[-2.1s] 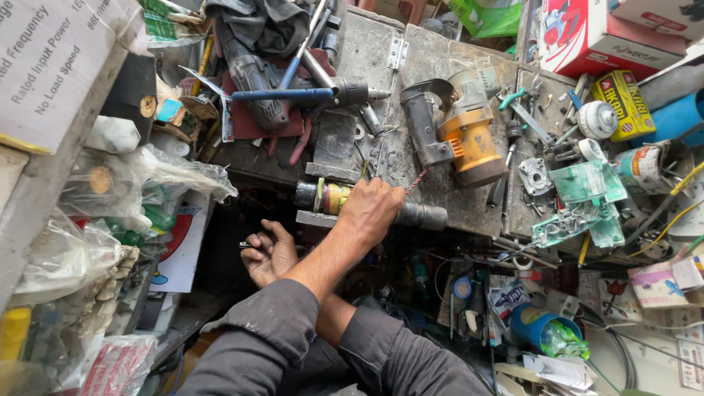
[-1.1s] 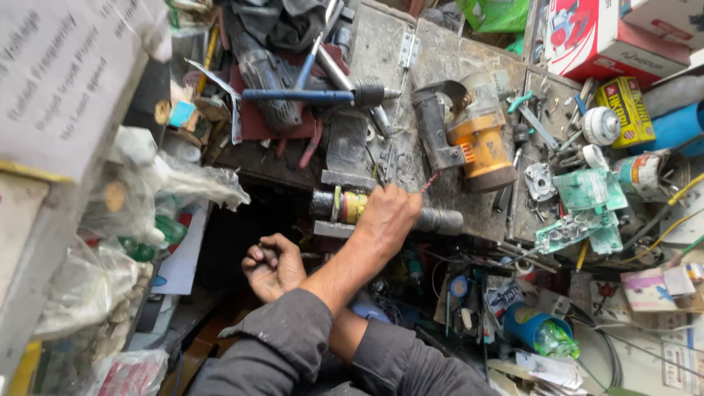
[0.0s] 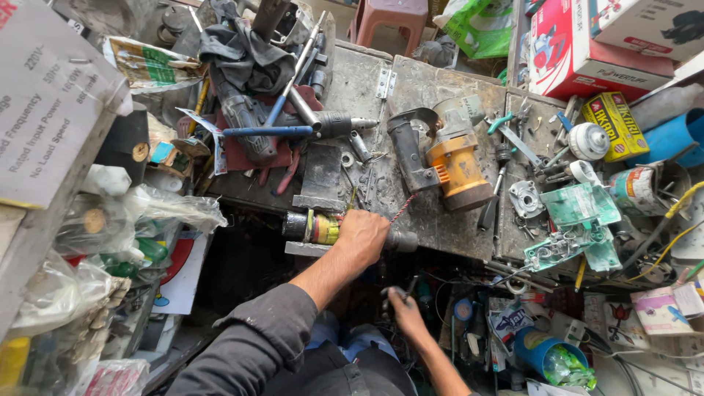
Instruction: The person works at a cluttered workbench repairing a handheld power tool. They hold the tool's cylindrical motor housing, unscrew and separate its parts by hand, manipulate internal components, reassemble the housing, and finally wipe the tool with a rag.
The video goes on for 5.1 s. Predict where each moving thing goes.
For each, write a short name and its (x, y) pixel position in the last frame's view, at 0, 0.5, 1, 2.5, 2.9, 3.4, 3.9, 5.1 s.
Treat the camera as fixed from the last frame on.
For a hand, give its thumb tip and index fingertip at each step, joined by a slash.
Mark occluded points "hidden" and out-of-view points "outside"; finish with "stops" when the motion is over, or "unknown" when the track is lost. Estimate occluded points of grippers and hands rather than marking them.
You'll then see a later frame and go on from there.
cylindrical metal tool with red and yellow label: (339, 231) (352, 231) (351, 230) (355, 242) (355, 243) (354, 242) (370, 242) (353, 239)
metal vise handle: (407, 291) (358, 291) (352, 285) hidden hidden hidden (334, 279) hidden
left hand: (371, 241)/(373, 236) (383, 250)/(391, 232) (382, 248)/(388, 232) (388, 255)/(391, 240) (385, 258)/(389, 247) (385, 257)/(389, 246) (380, 260)/(394, 245) (384, 254)/(390, 242)
right hand: (385, 279)/(375, 285) (365, 297)/(359, 307) (340, 284)/(336, 277) (289, 258)/(293, 273) (311, 260)/(315, 272) (299, 280)/(305, 289) (330, 291)/(329, 292) (267, 243)/(267, 253)

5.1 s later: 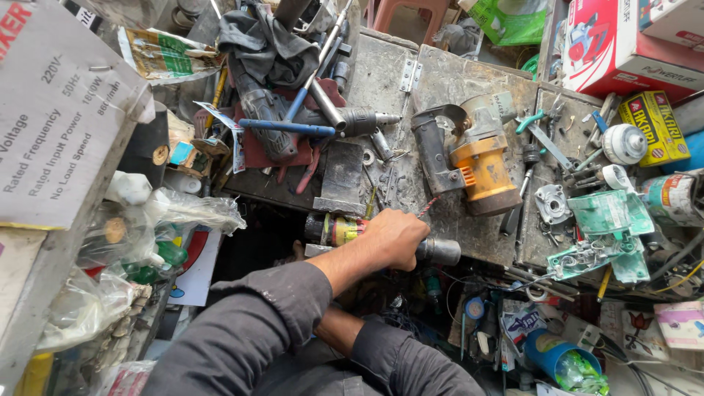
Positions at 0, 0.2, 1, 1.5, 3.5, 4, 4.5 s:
cylindrical metal tool with red and yellow label: (368, 236) (371, 235) (374, 235) (376, 241) (396, 225) (396, 225) (388, 231)
metal vise handle: hidden hidden (265, 270) (266, 269) hidden (327, 273) (327, 273)
left hand: (404, 258)/(410, 245) (406, 255)/(409, 245) (405, 253)/(409, 244) (408, 255)/(411, 250) outside unknown
right hand: (283, 241)/(283, 250) (290, 232)/(288, 245) (269, 242)/(279, 259) (273, 237)/(279, 258) (520, 186)/(539, 179) (535, 202)/(546, 193) (388, 252)/(391, 204)

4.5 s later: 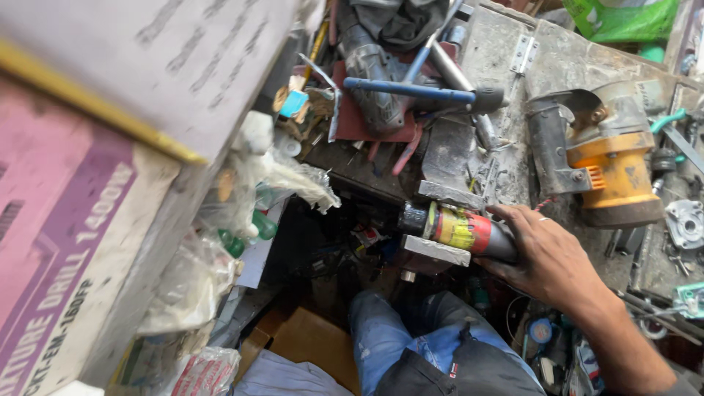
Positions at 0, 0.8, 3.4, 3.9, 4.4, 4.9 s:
cylindrical metal tool with red and yellow label: (484, 238) (472, 240) (509, 248) (492, 241) (488, 238) (491, 234)
pipe wrench with blue handle: hidden hidden hidden hidden (285, 234) (321, 245)
left hand: (310, 374)/(283, 376) (354, 275)/(338, 262) unknown
right hand: (478, 262)/(490, 206) (493, 275)/(514, 219) (507, 270)/(525, 232) (511, 255)/(532, 223) (467, 235)/(478, 197) (508, 247)/(530, 215)

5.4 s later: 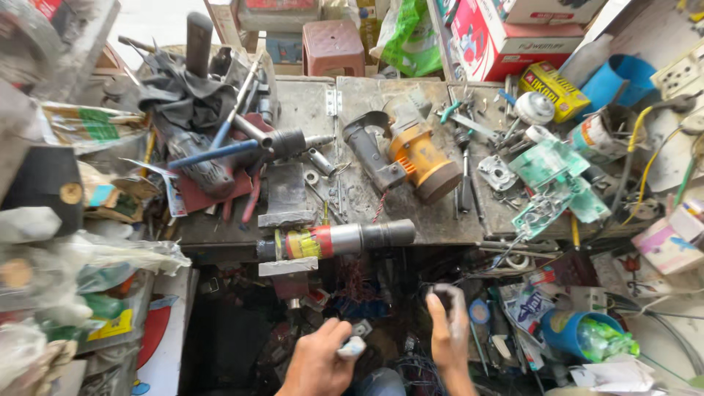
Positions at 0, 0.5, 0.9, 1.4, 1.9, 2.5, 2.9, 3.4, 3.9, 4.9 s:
pipe wrench with blue handle: (352, 346) (473, 361) (499, 331) (428, 316) (424, 338) (417, 368) (401, 363) (432, 374) (429, 379) (412, 368)
left hand: (353, 351)/(347, 342) outside/(474, 392) (352, 220)/(356, 204) (417, 197)/(394, 215) (400, 216)/(388, 227) (393, 211)/(377, 235) (389, 216)/(374, 238) (385, 218)/(379, 234) (388, 219)/(382, 237) (392, 219)/(385, 230)
right hand: (422, 302)/(426, 291) (458, 302)/(446, 308) (468, 314)/(465, 316) (407, 317)/(406, 294) outside outside outside outside outside outside

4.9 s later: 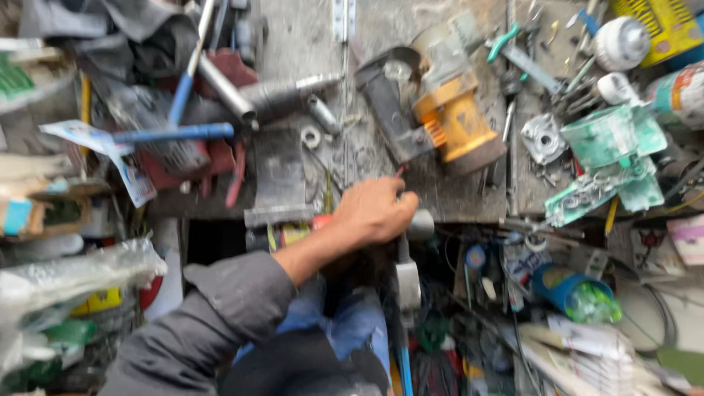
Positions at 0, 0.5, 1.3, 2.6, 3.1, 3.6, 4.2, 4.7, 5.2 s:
pipe wrench with blue handle: (406, 308) (393, 285) (391, 253) (391, 265) (416, 308) (464, 356) (426, 326) (398, 287) (418, 326)
left hand: (411, 196)/(399, 199) (411, 202)/(389, 187) (412, 179)/(388, 198) (419, 175)/(392, 196) (422, 190)/(407, 189) (413, 170)/(410, 181) (409, 164)/(399, 174) (413, 199)/(402, 196) (413, 170)/(399, 175)
right hand: (385, 371)/(391, 377) (381, 322)/(384, 339) (368, 241)/(375, 236) (374, 243)/(378, 245) (402, 331)/(409, 303) outside/(503, 393) outside (385, 353)/(378, 338) outside

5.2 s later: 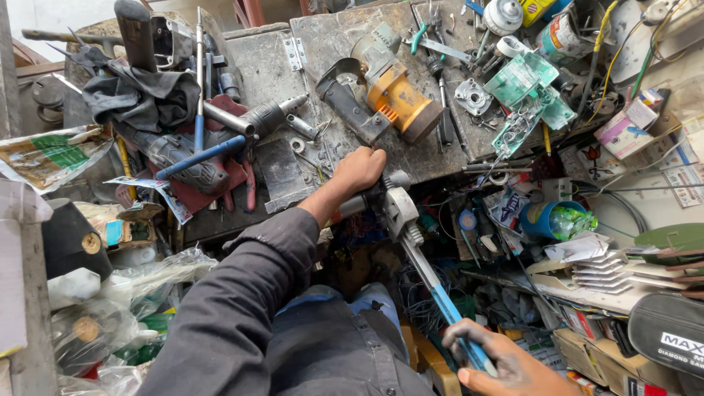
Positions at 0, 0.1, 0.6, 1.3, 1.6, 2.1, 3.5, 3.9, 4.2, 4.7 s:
pipe wrench with blue handle: (421, 264) (427, 259) (418, 268) (415, 264) (419, 262) (385, 237) (391, 249) (399, 253) (445, 236) (488, 141)
left hand: (381, 152)/(373, 163) (378, 150)/(373, 162) (375, 151)/(372, 162) (383, 160)/(372, 168) (377, 150)/(373, 163) (392, 188)/(381, 177) (381, 178)/(371, 171) (393, 170)/(390, 160) (405, 174)/(383, 155) (372, 205)/(373, 190)
right hand: (458, 366)/(447, 347) (480, 366)/(465, 338) (454, 369)/(451, 349) (431, 354)/(422, 342) (465, 367)/(461, 364) (375, 268)/(366, 240) (395, 284)/(382, 282) (407, 279)/(396, 282) (432, 278)/(431, 283) (484, 205)/(482, 210)

